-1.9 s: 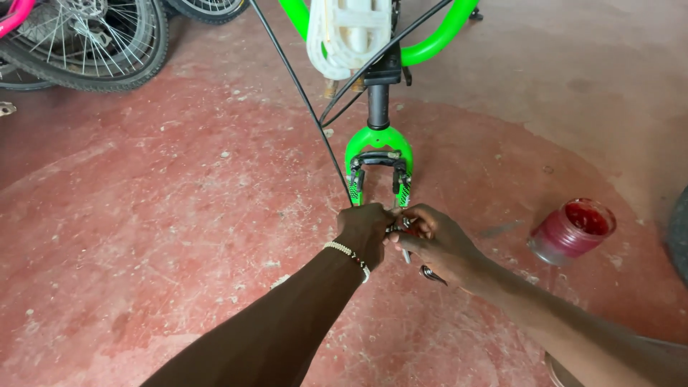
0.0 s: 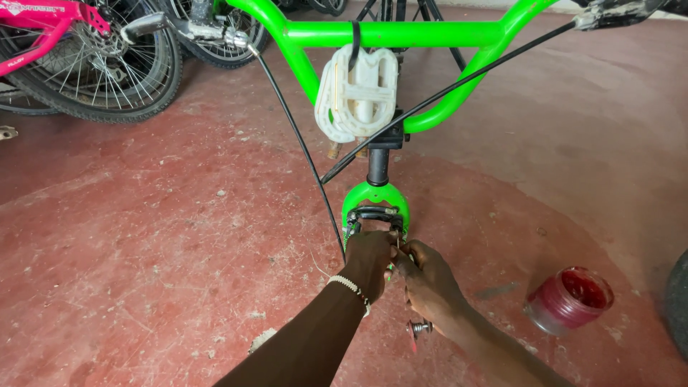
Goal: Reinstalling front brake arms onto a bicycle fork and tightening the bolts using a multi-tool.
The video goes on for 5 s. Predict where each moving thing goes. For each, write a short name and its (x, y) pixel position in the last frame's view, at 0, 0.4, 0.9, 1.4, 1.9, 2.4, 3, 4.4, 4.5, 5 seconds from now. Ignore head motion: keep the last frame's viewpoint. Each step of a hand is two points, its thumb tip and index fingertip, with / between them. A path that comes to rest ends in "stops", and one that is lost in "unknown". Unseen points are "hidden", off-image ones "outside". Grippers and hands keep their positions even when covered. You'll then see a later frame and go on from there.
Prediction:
red folding multi-tool: (417, 322) (400, 313) (389, 328) (395, 334) (395, 311) (396, 275) (403, 311) (399, 290) (399, 289) (390, 289)
left hand: (392, 236)/(394, 241) (390, 247)/(400, 262) (401, 274)/(411, 297) (402, 290)/(411, 309) (402, 286)/(414, 300) (403, 295)/(395, 294) (405, 291)/(406, 309) (414, 313)/(412, 318) (404, 316)/(400, 317) (397, 314)/(400, 324)
right hand: (396, 254)/(391, 263) (399, 239)/(391, 258) (398, 242)/(403, 263) (408, 246)/(392, 269) (411, 252)/(383, 269) (398, 246)/(388, 264) (409, 239)/(395, 275) (412, 245)/(383, 268) (410, 240)/(391, 268) (403, 238)/(378, 264)

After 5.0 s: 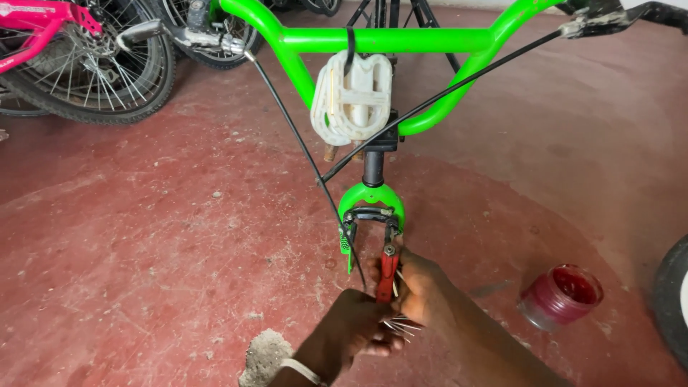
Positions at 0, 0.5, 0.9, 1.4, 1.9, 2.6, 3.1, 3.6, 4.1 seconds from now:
red folding multi-tool: (387, 288) (394, 302) (399, 305) (387, 287) (390, 289) (393, 300) (389, 298) (383, 302) (390, 283)
left hand: (395, 312)/(398, 321) (399, 321)/(386, 298) (411, 319)/(415, 314) (404, 317)/(391, 316) (396, 296)/(384, 315) (374, 285)/(372, 297) (367, 276)/(372, 286) (366, 252)/(341, 241) (355, 233)/(341, 241)
right hand: (399, 238)/(375, 264) (409, 249)/(379, 267) (407, 240)/(402, 275) (394, 244)/(375, 262) (390, 247)/(384, 271) (381, 242)/(389, 263) (397, 236)/(380, 258) (396, 230)/(379, 261) (392, 229)/(376, 263)

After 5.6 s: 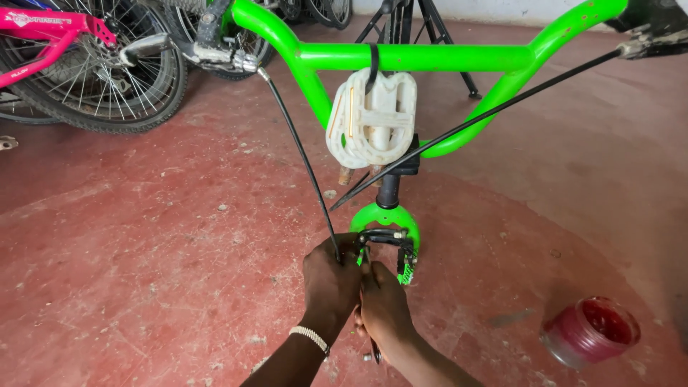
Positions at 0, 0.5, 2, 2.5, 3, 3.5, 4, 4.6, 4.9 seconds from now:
red folding multi-tool: (373, 344) (359, 347) hidden (344, 311) (344, 317) (369, 338) (357, 336) (354, 331) (338, 342)
left hand: (350, 258)/(358, 242) (342, 265)/(358, 242) (343, 260)/(359, 245) (344, 263)/(346, 302) (351, 325)/(350, 328) (327, 248)/(358, 293) (356, 283)/(351, 277) (358, 265)/(348, 293) (372, 261)/(345, 287)
right hand: (367, 274)/(353, 281) (358, 268)/(343, 279) (354, 268)/(345, 284) (347, 252)/(337, 274) (362, 263)/(335, 289) (360, 262)/(357, 286) (358, 279)/(345, 292) (357, 282)/(347, 289) (370, 262)/(347, 296)

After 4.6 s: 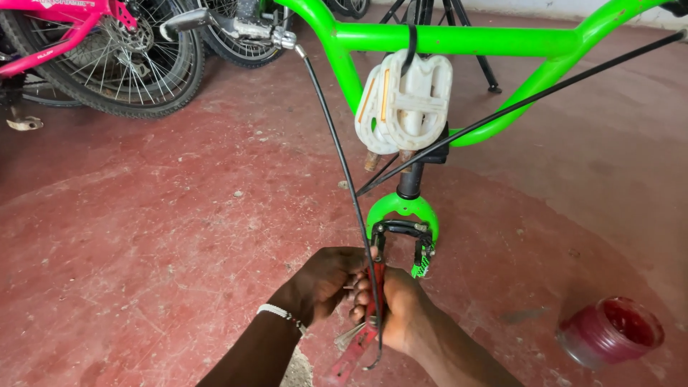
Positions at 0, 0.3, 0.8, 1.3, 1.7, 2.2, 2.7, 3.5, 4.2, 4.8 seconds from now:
red folding multi-tool: (370, 314) (355, 323) (369, 321) (370, 314) (365, 325) (357, 324) (370, 294) (377, 280) (370, 291) (366, 304)
left hand: (378, 249)/(368, 275) (391, 247)/(363, 271) (385, 258)/(375, 268) (364, 248)/(364, 263) (367, 244)/(364, 252) (386, 254)/(369, 268) (365, 245)/(365, 262) (356, 245)/(367, 249) (360, 240)/(365, 254) (378, 248)/(371, 268)
right hand: (374, 267)/(365, 273) (389, 248)/(365, 279) (378, 260)/(359, 279) (367, 257)/(362, 265) (381, 242)/(364, 268) (392, 245)/(365, 270) (368, 269)/(363, 263) (371, 264)/(361, 257) (395, 239)/(357, 272) (374, 247)/(359, 272)

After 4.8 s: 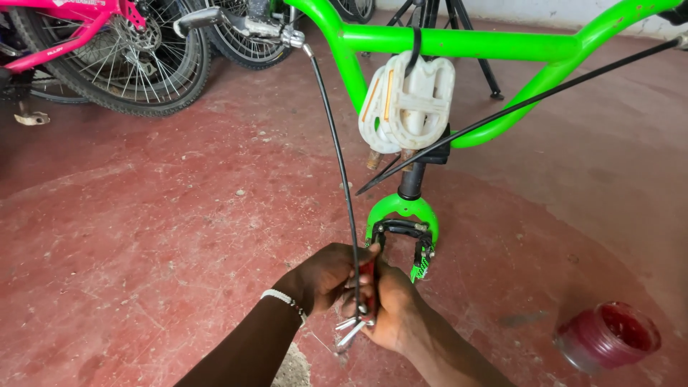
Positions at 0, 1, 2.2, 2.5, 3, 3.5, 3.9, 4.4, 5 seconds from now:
red folding multi-tool: (363, 301) (359, 296) (355, 317) (367, 305) (352, 315) (365, 320) (356, 310) (350, 321) (372, 326)
left hand: (377, 246)/(370, 266) (337, 207)/(360, 252) (379, 246)/(380, 257) (373, 237)/(381, 257) (379, 248)/(378, 260) (369, 242)/(363, 245) (399, 196)/(399, 149) (402, 229)/(392, 219) (395, 221)/(385, 202)
right hand: (372, 245)/(357, 270) (358, 242)/(356, 252) (361, 260)/(369, 269) (363, 259)/(355, 273) (353, 263)/(351, 272) (353, 271)/(357, 273) (370, 237)/(360, 258) (357, 248)/(361, 261) (398, 266)/(380, 276)

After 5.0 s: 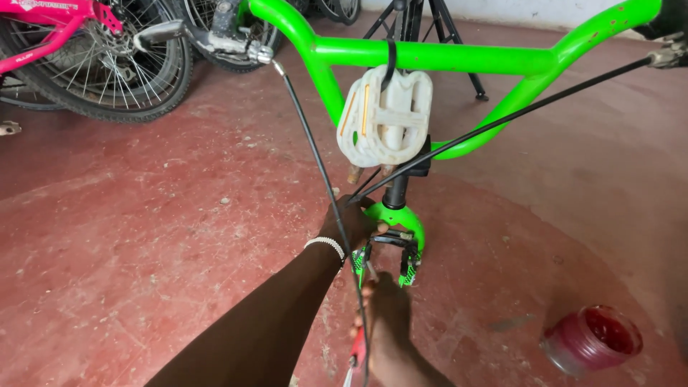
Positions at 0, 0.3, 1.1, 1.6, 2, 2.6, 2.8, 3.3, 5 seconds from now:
red folding multi-tool: (359, 344) (387, 336) (385, 339) (447, 334) (428, 335) (397, 336) (399, 339) (400, 342) hidden
green bicycle frame with fork: (397, 190) (396, 190) (400, 191) (397, 191) (399, 191) (396, 190) (398, 193) (397, 196) (442, 99)
black brake cable: (338, 215) (338, 215) (338, 215) (338, 215) (338, 215) (338, 215) (338, 215) (338, 215) (645, 233)
left hand: (383, 232)/(372, 212) (381, 232)/(373, 216) (377, 238)/(369, 222) (368, 249)/(363, 243) (384, 252)/(362, 271) (390, 246)/(371, 243) (407, 243)/(401, 238) (398, 243)/(398, 240) outside
right hand: (385, 280)/(367, 291) (414, 272)/(400, 285) (419, 272)/(405, 286) (408, 271)/(416, 279) (416, 264)/(406, 275) (407, 265)/(405, 270) (405, 267)/(403, 272) (409, 271)/(423, 281) outside

